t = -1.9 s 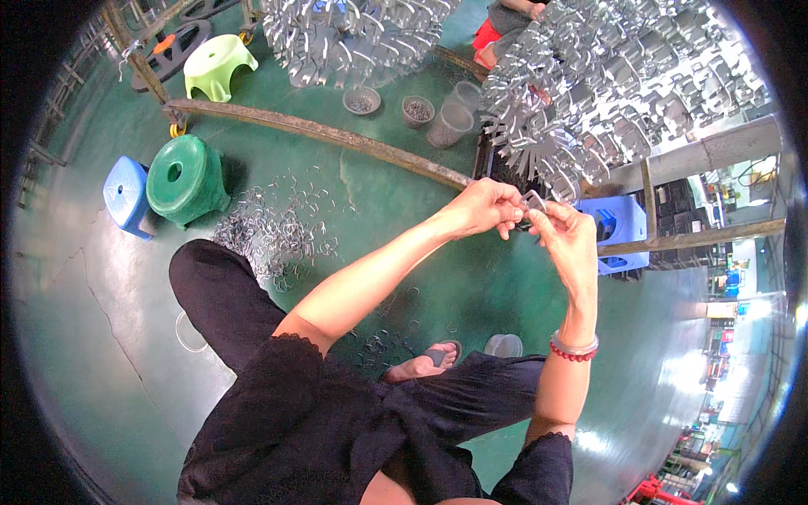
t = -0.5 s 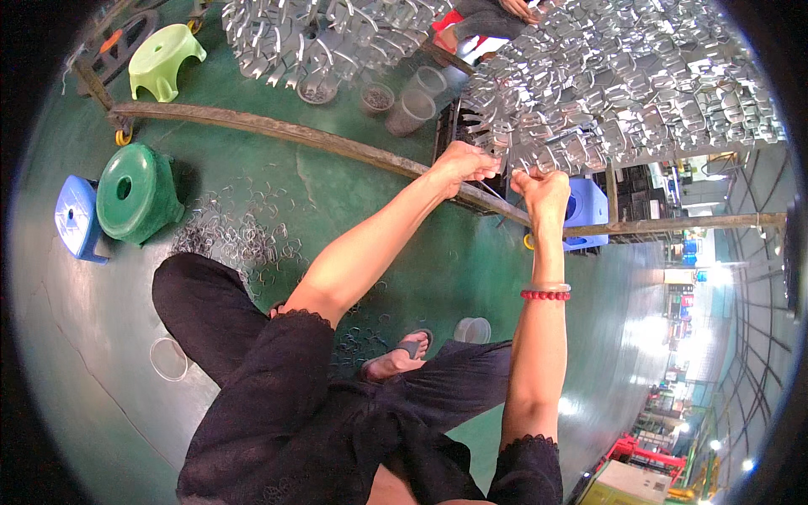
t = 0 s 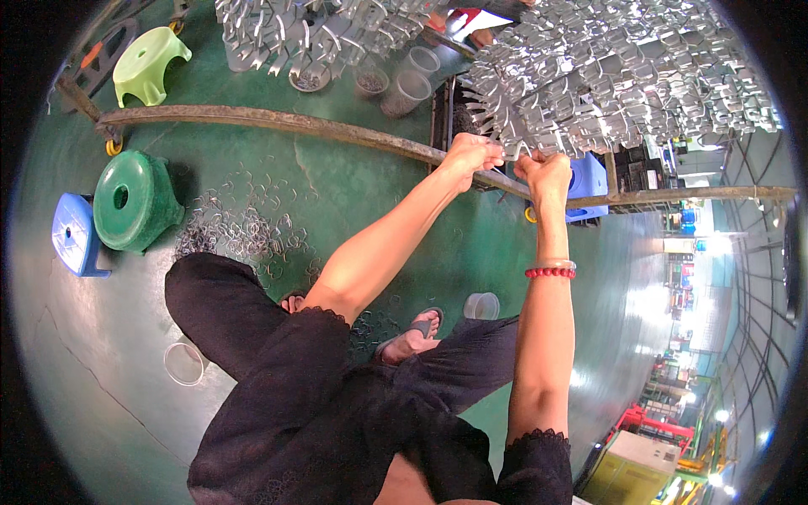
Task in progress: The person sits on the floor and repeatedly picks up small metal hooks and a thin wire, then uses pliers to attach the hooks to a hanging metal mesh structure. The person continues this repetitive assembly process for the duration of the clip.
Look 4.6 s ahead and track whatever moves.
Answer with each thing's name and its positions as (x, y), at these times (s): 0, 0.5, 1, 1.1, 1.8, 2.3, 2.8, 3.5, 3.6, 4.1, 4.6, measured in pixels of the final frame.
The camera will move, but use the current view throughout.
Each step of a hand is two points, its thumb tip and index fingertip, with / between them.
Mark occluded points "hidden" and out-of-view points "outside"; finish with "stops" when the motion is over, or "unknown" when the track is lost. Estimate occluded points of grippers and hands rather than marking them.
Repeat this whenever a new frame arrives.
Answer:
hanging rack of silver metal hooks: (612, 76) (614, 94) (604, 105) (605, 102) (648, 84) (659, 61) (655, 39) (608, 82) (604, 77) (638, 71) (674, 64)
left hand: (500, 148)/(502, 150) (502, 154)/(503, 155) (500, 157)/(500, 158) (500, 159)/(500, 159) (493, 157)/(494, 163) (492, 171)/(490, 188) (499, 149)/(502, 163) (508, 167)/(516, 176) (507, 171)/(519, 178) (488, 161)/(498, 172) (499, 155)/(504, 143)
right hand: (523, 158)/(527, 162) (520, 159)/(530, 164) (520, 162)/(527, 168) (520, 164)/(524, 171) (511, 160)/(513, 149) (520, 166)/(521, 155) (530, 160)/(519, 160) (524, 168)/(527, 172) (524, 171)/(525, 178) (521, 152)/(518, 167) (516, 159)/(518, 167)

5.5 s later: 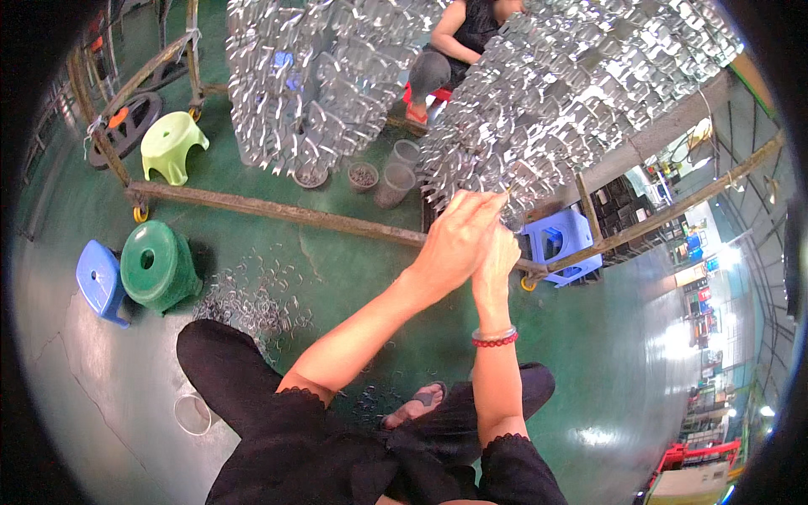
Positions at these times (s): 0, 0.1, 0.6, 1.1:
hanging rack of silver metal hooks: (568, 101) (567, 96) (582, 79) (586, 58)
left hand: (494, 220)/(501, 199) (512, 212)/(515, 187) (525, 199)/(521, 182) (508, 182)/(503, 178)
right hand: (479, 222)/(488, 224) (477, 226)/(489, 221) (460, 241)/(470, 235) (453, 233)/(463, 229)

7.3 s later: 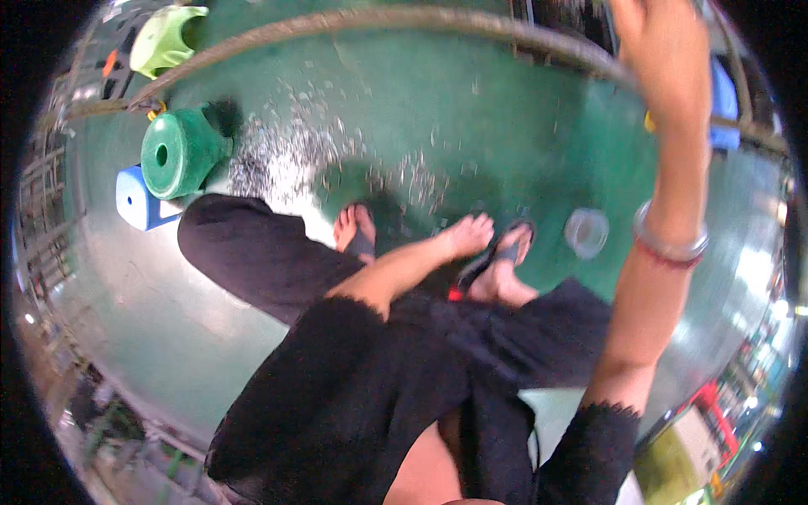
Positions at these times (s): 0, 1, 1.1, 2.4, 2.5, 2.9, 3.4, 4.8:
left hand: (484, 238)/(485, 231) (594, 20)/(601, 28) (596, 22)/(603, 30) outside outside outside/(580, 2) (578, 4)/(583, 13) (589, 37)/(593, 32)
right hand: outside/(630, 12) (622, 4)/(625, 23) (622, 4)/(624, 17) outside/(620, 3) outside/(621, 9) (614, 8)/(624, 20) (617, 17)/(632, 28) (636, 47)/(646, 54)

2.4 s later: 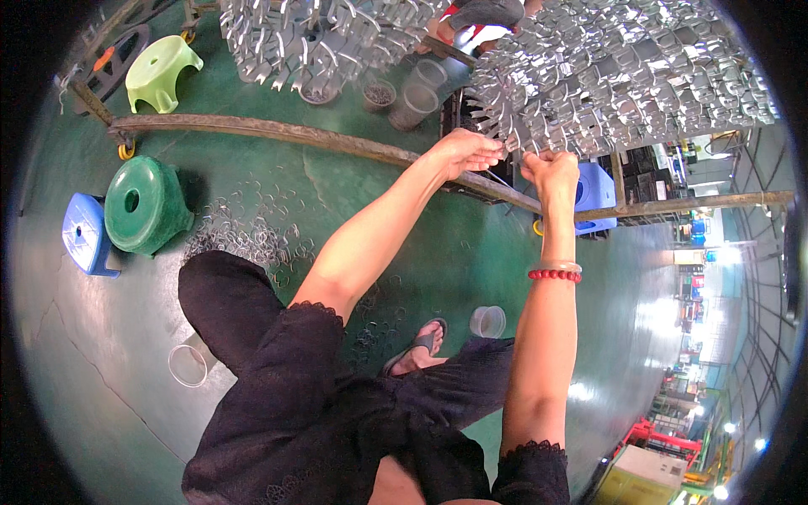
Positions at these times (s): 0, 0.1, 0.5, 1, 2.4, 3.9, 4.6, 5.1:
hanging rack of silver metal hooks: (612, 78) (609, 78) (621, 89) (616, 99) (612, 126) (619, 85) (632, 51) (654, 43)
left hand: (499, 144)/(501, 150) (500, 145)/(502, 151) (504, 156)/(506, 159) (505, 163)/(506, 168) (507, 186)/(510, 182) (494, 173)/(495, 177) (484, 168)/(485, 175) (485, 166)/(486, 170)
right hand: (528, 156)/(533, 162) (527, 158)/(533, 165) (528, 165)/(533, 172) (528, 170)/(536, 176) (537, 188)/(542, 192) (552, 188)/(549, 195) (618, 148)/(611, 153) (627, 129)/(625, 144)

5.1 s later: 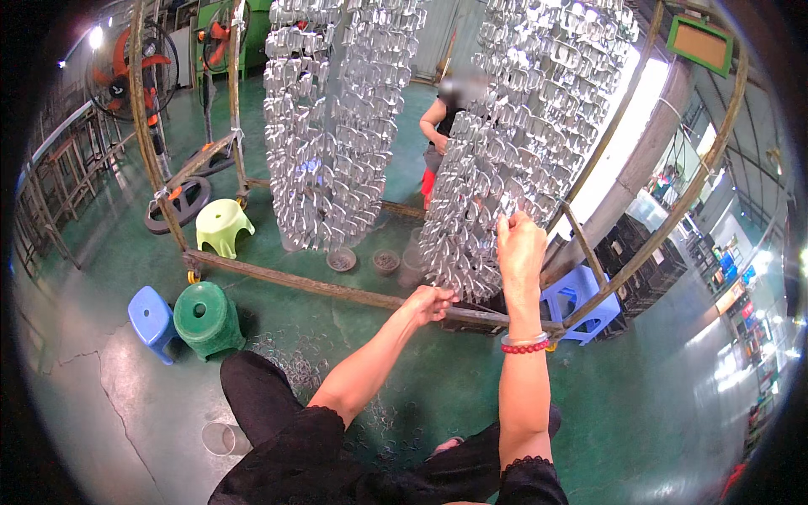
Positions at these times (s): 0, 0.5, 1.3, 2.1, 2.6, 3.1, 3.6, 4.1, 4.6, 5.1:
hanging rack of silver metal hooks: (518, 139) (511, 129) (503, 135) (500, 127) (502, 123) (516, 123) (527, 122) (529, 133) (517, 166) (505, 182)
left hand: (451, 291)/(454, 294) (445, 289)/(447, 292) (443, 287)/(448, 293) (442, 290)/(445, 295) (444, 292)/(447, 297) (443, 291)/(446, 295) (435, 290)/(437, 293) (424, 285)/(427, 291) (413, 280)/(414, 284) (379, 262)/(399, 262)
right hand: (502, 215)/(513, 225) (531, 161)/(537, 156) (524, 159)/(535, 166) (539, 130)/(550, 137) (536, 127)/(549, 135) (577, 105)/(582, 116) (554, 103)/(563, 112) (579, 115)/(576, 116) (619, 163)/(611, 162) (563, 263)/(554, 254)

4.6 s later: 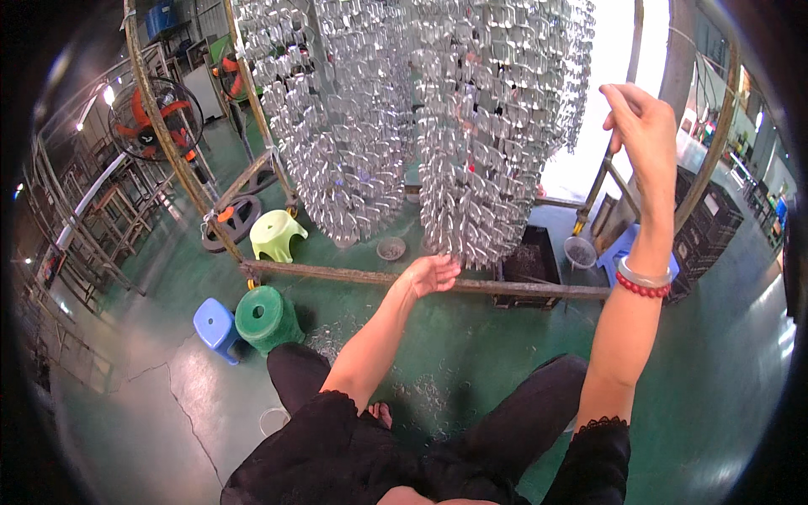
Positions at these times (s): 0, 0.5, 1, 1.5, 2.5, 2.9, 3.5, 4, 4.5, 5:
hanging rack of silver metal hooks: (492, 120) (502, 141) (512, 155) (510, 171) (506, 130) (506, 130) (506, 130) (509, 118) (495, 98) (499, 107)
left hand: (448, 257)/(451, 260) (414, 244)/(437, 242) (425, 224)/(440, 219) (416, 208)/(441, 212) (279, 336)/(291, 335) (313, 317)/(319, 314) (414, 306)/(407, 304) (371, 330)/(368, 322) (335, 322)/(335, 314) (337, 317)/(336, 311)
right hand: (605, 90)/(602, 93) (597, 220)/(590, 213) (557, 239)/(528, 226) (549, 273)/(525, 256) (489, 269)/(492, 256) (495, 281)/(490, 272) (579, 275)/(583, 277) (512, 163)/(522, 167) (495, 153)/(507, 156) (496, 154)/(509, 162)

